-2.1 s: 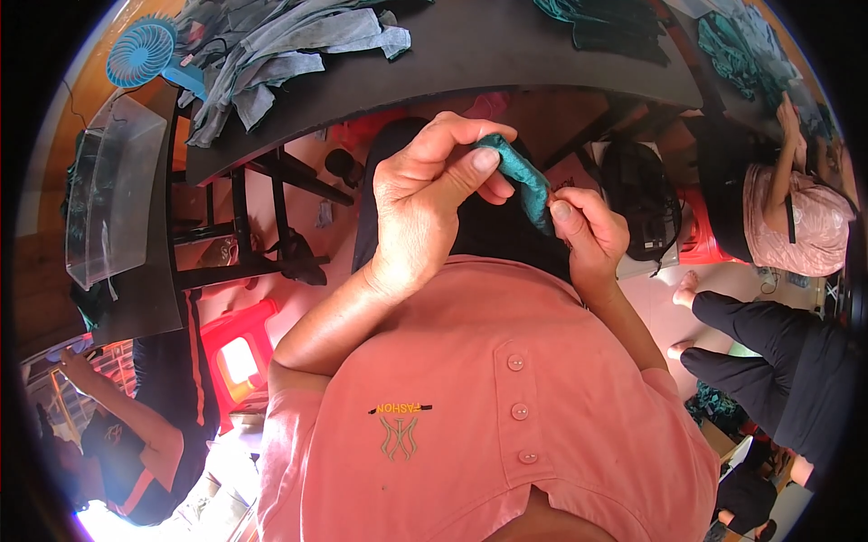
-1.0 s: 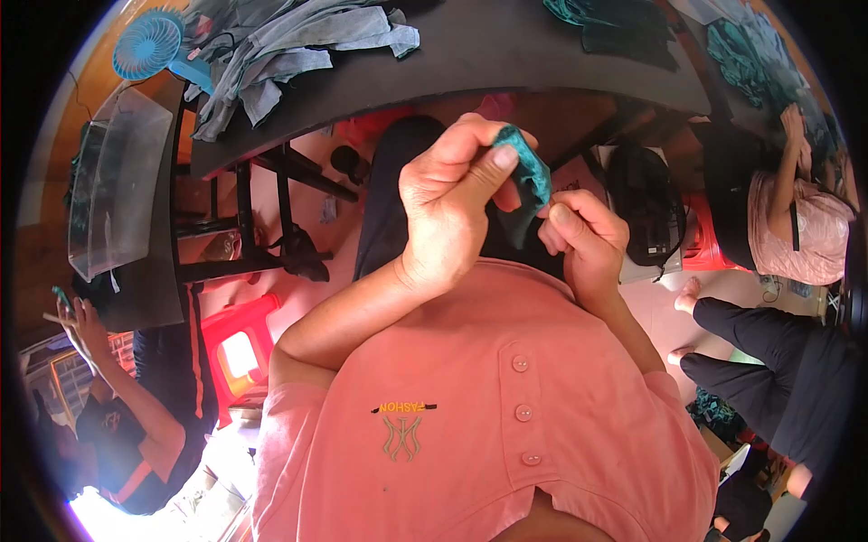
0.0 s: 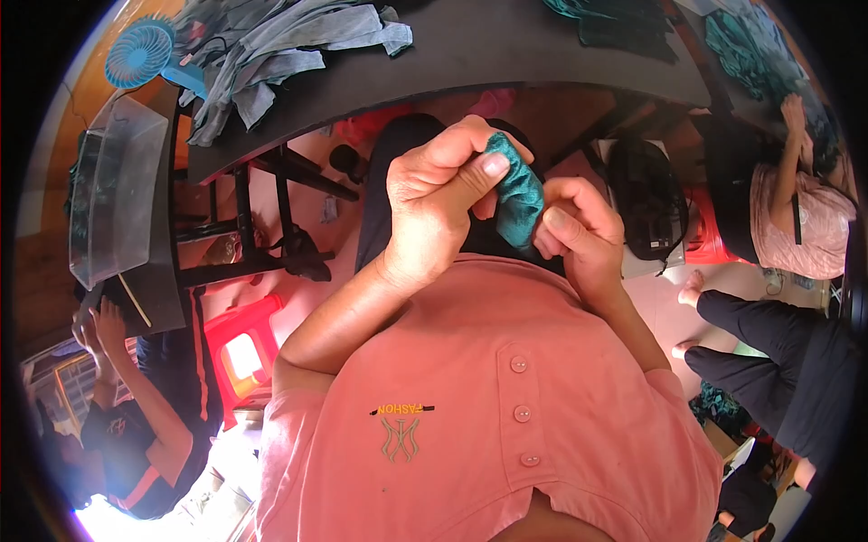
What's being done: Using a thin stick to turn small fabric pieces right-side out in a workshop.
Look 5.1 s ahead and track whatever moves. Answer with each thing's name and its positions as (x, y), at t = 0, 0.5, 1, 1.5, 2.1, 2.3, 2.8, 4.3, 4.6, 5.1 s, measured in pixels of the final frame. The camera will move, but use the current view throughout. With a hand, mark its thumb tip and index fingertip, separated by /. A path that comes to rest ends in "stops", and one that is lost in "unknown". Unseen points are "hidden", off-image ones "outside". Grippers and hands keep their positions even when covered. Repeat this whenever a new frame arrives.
dark green velvet fabric piece: (518, 192) (516, 198) (515, 192) (515, 194) (514, 193) (517, 196) (501, 199) (491, 129) (449, 139) (469, 172)
left hand: (502, 156)/(518, 158) (499, 157)/(497, 131) (497, 158)/(491, 136) (486, 166)/(482, 144) (485, 173)/(480, 156) (479, 168)/(482, 154) (457, 173)/(464, 165) (465, 82)/(503, 84) (428, 71)/(469, 77) (449, 149)/(473, 149)
right hand: (552, 211)/(537, 202) (546, 211)/(528, 193) (538, 216)/(528, 211) (539, 221)/(530, 220) (536, 222)/(530, 222) (538, 224)/(532, 224) (541, 229)/(537, 226) (508, 170)/(504, 177) (478, 184)/(467, 192) (509, 220)/(501, 175)

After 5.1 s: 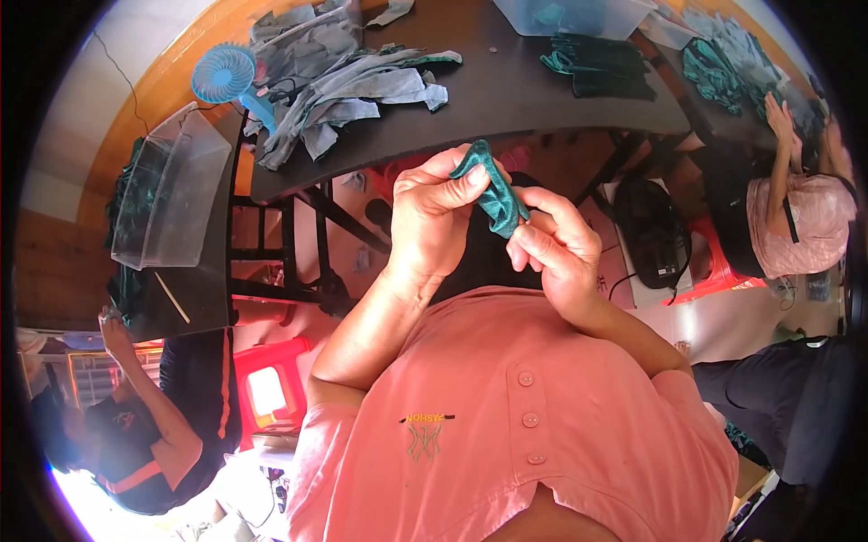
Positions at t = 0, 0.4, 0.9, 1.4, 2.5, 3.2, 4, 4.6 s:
dark green velvet fabric piece: (494, 191) (520, 188) (515, 189) (519, 208) (553, 310) (537, 253) (529, 202) (511, 198)
left hand: (480, 169)/(496, 173) (482, 167)/(481, 131) (492, 168)/(502, 155) (493, 186)/(501, 173) (516, 307)/(555, 261) (494, 231)/(516, 243) (490, 192)/(507, 191) (470, 185)/(481, 187)
right hand: (525, 230)/(517, 196) (548, 224)/(543, 197) (553, 218)/(543, 198) (557, 236)/(550, 214) (582, 323)/(575, 308) (564, 284)/(562, 274) (557, 225)/(557, 220) (543, 214)/(541, 215)

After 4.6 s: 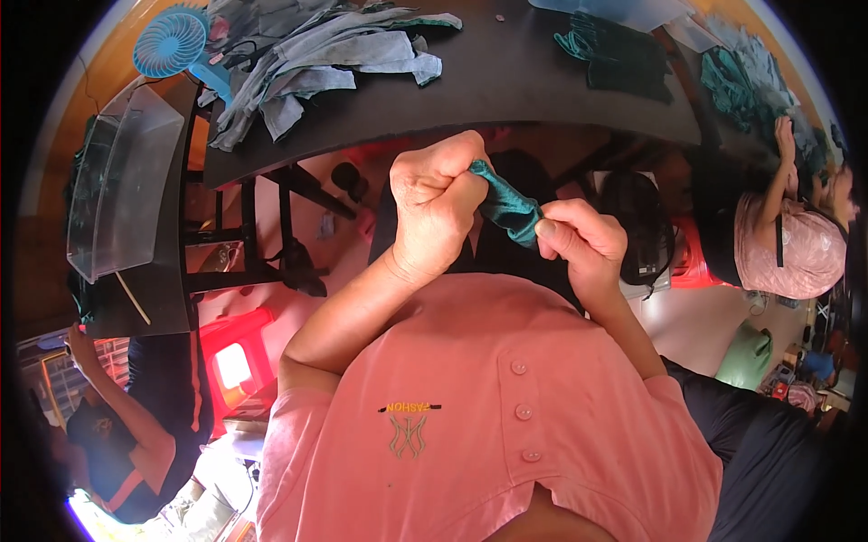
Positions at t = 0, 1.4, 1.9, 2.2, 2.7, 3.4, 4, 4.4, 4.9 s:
dark green velvet fabric piece: (509, 205) (528, 199) (527, 201) (532, 206) (536, 208) (542, 206) (540, 187) (536, 189) (536, 195)
left hand: (462, 187)/(477, 193) (516, 172)/(520, 141) (509, 171)/(504, 147) (521, 184)/(519, 160) (528, 186)/(531, 160) (531, 183)/(545, 169) (518, 168)/(525, 163) (501, 174)/(524, 169) (501, 179)/(510, 190)
right hand: (542, 224)/(538, 223) (546, 222)/(542, 226) (547, 226)/(543, 227) (550, 230)/(546, 228) (552, 232)/(549, 231) (553, 233)/(551, 234) (557, 222)/(558, 220) stops

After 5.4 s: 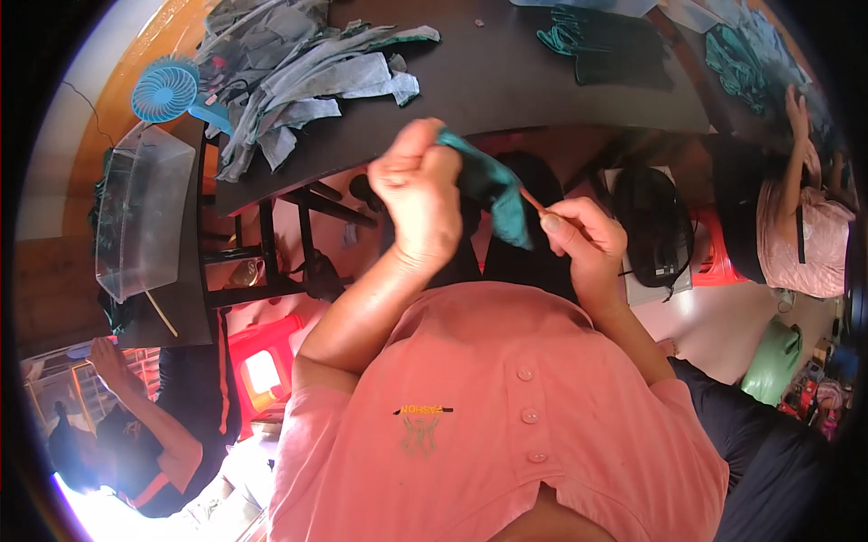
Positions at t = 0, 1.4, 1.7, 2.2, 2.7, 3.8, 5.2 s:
dark green velvet fabric piece: (491, 182) (503, 217) (492, 209) (523, 216) (533, 207) (553, 229) (573, 206)
thin wooden stick: (537, 206) (554, 184) (548, 221) (611, 190) (613, 167) (609, 184) (648, 206)
left hand: (440, 159)/(452, 161) (491, 160)/(487, 159) (462, 138)/(467, 136) (512, 183)/(499, 123) (523, 200)/(514, 153) (532, 201)/(528, 192) (530, 187)/(547, 189)
right hand: (553, 222)/(552, 220) (508, 233)/(522, 224) (519, 256)/(531, 250) (547, 225)/(563, 197) (547, 201)/(558, 188) (551, 202)/(550, 200) (581, 192)/(580, 179)

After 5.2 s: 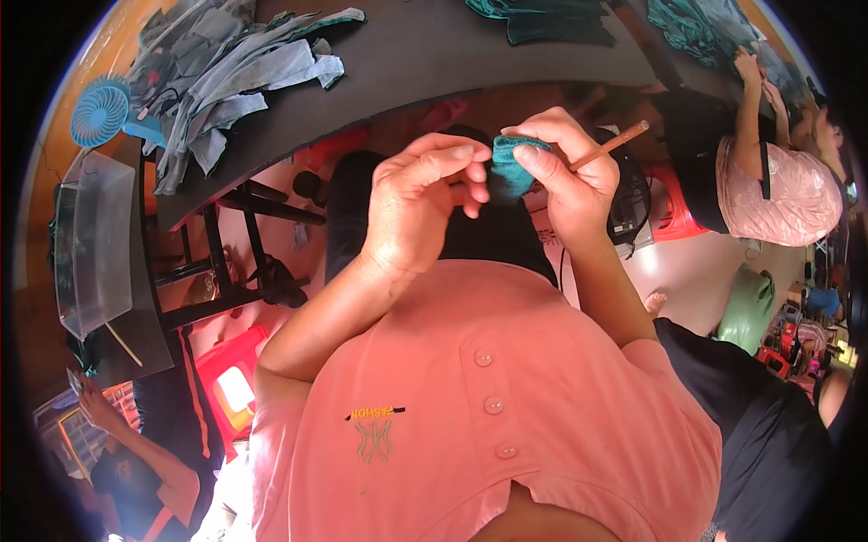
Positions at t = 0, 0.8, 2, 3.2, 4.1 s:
dark green velvet fabric piece: (513, 165) (517, 177) (541, 206) (535, 183) outside
thin wooden stick: (594, 154) (566, 166) (604, 171) (625, 100) outside
left hand: (463, 150)/(482, 151) (471, 149)/(476, 150) (485, 214)/(490, 164) (531, 187)/(532, 186) outside/(487, 6)
right hand: (520, 150)/(516, 136) (509, 166)/(506, 158) (545, 192)/(539, 179) (562, 104)/(560, 100) outside

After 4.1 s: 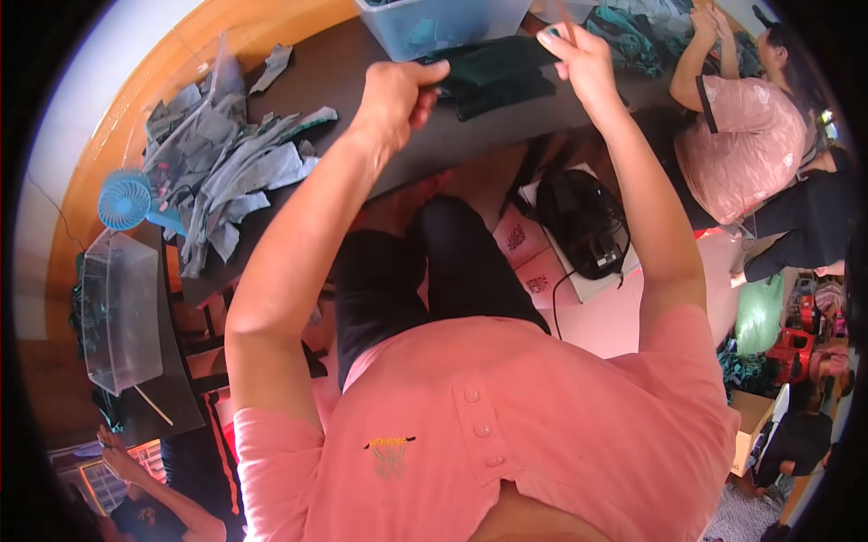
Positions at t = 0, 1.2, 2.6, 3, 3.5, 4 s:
dark green velvet fabric piece: (495, 61) (491, 78) (491, 78) (491, 78) hidden hidden
thin wooden stick: (570, 33) (483, 106) (475, 93) stops
grey inside-out fabric piece: hidden hidden hidden (314, 188) (359, 148) (380, 190)
left hand: (447, 65)/(429, 90) (392, 179)/(387, 154) (227, 253)/(220, 246) (257, 197)/(246, 199) (320, 128)/(317, 113) (373, 214)/(382, 213)
right hand: (539, 37)/(541, 43) (459, 119)/(466, 83) (378, 211)/(373, 211) (408, 241)/(401, 211) (395, 199)/(394, 188) (411, 207)/(407, 226)

